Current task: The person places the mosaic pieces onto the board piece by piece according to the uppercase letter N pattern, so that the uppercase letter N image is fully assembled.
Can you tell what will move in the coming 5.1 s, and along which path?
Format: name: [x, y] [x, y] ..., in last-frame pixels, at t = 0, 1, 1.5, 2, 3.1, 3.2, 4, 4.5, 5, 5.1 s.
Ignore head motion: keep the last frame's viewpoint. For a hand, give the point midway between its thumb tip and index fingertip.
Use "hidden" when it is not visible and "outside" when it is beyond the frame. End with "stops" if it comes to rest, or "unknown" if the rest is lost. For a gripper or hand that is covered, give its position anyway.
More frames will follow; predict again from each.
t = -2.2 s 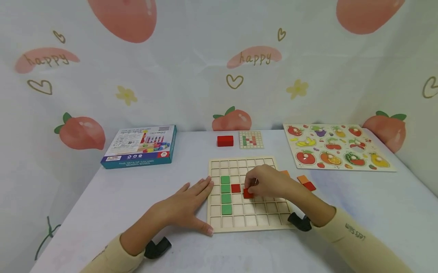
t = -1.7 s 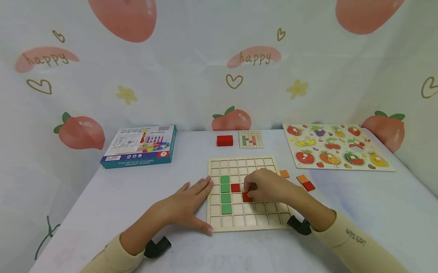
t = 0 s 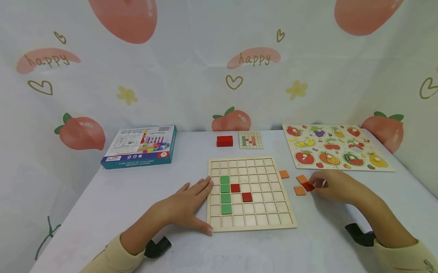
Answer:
red square mosaic tile: [308, 186] [309, 190] [310, 193] [302, 195] [261, 203] [261, 202] [260, 208] stops
right hand: [310, 192] [309, 194] [309, 197] [303, 195] [262, 201] [261, 201] [272, 186] [284, 178] [285, 182] [286, 181]

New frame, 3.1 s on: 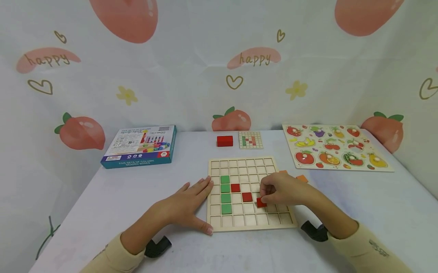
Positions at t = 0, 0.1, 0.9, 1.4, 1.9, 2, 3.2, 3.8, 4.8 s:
orange square mosaic tile: [283, 172] [283, 172] [284, 174] [284, 174] [285, 179] [285, 180] [262, 192] [257, 197] [258, 197]
right hand: [262, 201] [261, 201] [272, 186] [284, 178] [285, 182] [286, 181] [263, 191] [259, 197] [302, 186]

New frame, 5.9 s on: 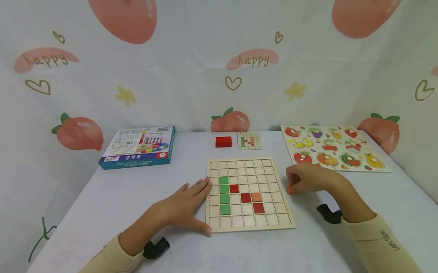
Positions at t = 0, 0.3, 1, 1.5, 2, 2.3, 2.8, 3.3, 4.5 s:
orange square mosaic tile: [290, 190] [287, 187] [279, 178] [261, 184] [254, 188] stops
orange square mosaic tile: hidden hidden hidden hidden hidden hidden hidden [298, 177] [281, 174]
right hand: [288, 192] [285, 189] [279, 178] [262, 183] [254, 188] [254, 189] [284, 177] [297, 181] [281, 174]

